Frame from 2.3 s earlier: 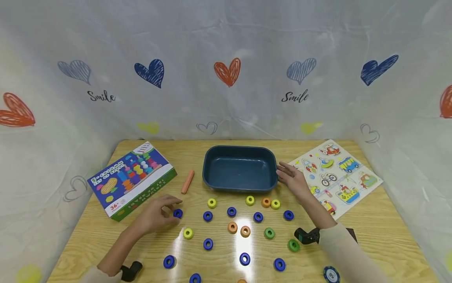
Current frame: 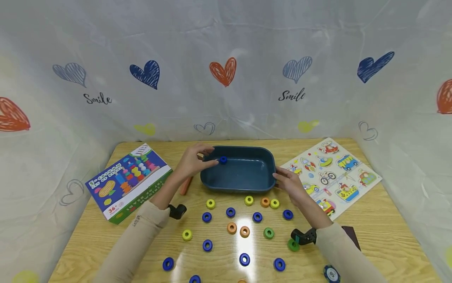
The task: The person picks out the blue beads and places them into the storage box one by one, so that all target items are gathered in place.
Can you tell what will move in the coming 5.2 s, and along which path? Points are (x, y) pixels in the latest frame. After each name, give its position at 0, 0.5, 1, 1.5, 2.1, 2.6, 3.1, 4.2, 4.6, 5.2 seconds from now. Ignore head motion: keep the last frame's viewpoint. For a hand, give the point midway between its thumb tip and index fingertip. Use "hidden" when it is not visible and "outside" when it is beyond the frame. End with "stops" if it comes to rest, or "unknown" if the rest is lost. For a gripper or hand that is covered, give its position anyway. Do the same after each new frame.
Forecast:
blue ring bead: (207, 217) (207, 217) (207, 218) (206, 221) (212, 224) (213, 189) (224, 155) (229, 177) stops
left hand: (215, 157) (201, 186) (206, 221) (205, 224) (212, 227) (213, 192) (224, 156) (214, 166) (194, 194) (179, 248)

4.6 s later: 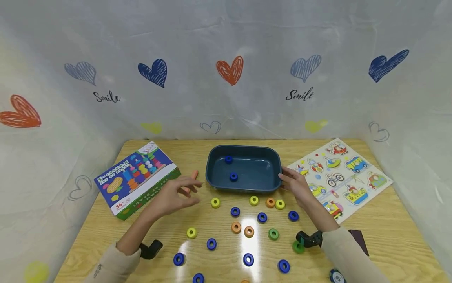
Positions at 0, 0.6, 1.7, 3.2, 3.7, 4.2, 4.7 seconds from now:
blue ring bead: (179, 259) (179, 259) (185, 231) (236, 168) stops
left hand: (199, 193) (183, 246) (187, 233) (234, 150) (231, 158) (223, 196) (216, 234)

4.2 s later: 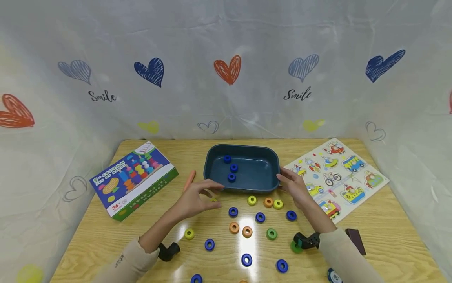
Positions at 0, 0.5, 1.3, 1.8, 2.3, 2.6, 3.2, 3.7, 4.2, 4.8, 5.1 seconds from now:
blue ring bead: (210, 244) (210, 244) (210, 247) (215, 227) (221, 178) (223, 160) (225, 174) stops
left hand: (221, 197) (214, 235) (212, 249) (216, 229) (221, 180) (223, 161) (223, 155) (221, 158) (213, 190) (202, 247) (200, 266)

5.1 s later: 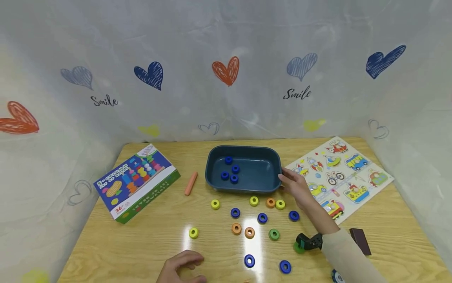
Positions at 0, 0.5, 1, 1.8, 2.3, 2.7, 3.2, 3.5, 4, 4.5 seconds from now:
blue ring bead: (199, 280) (200, 280) (201, 275) (219, 190) (240, 160) (267, 187) stops
left hand: (202, 267) (196, 280) (199, 273) (219, 192) (239, 161) (242, 159) (237, 165) (233, 183) (235, 211) (238, 217)

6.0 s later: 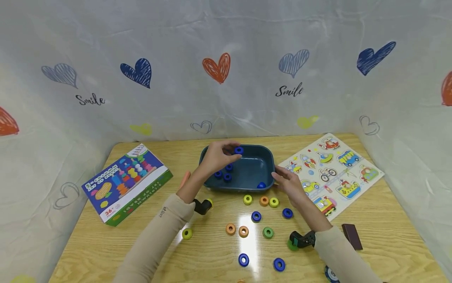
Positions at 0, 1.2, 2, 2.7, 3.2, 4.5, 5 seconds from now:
blue ring bead: (239, 150) (247, 162) stops
blue ring bead: (287, 213) (287, 213) (288, 212) (287, 210) (267, 182) (252, 173) (252, 173)
left hand: (239, 151) (201, 163) stops
right hand: (272, 169) (272, 169) (284, 212) (282, 213) (262, 184) (261, 172) (257, 208)

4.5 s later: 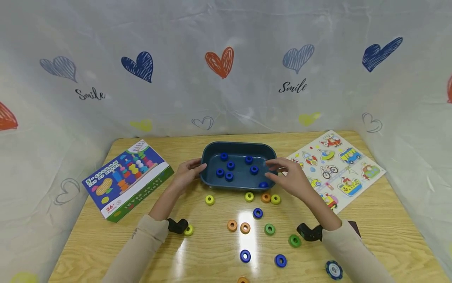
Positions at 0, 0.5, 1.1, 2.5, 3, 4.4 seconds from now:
blue ring bead: (258, 213) (258, 213) (258, 214) (239, 163) (245, 179) (245, 179)
right hand: (263, 170) (259, 206) (254, 216) (235, 164) (241, 165) (240, 267)

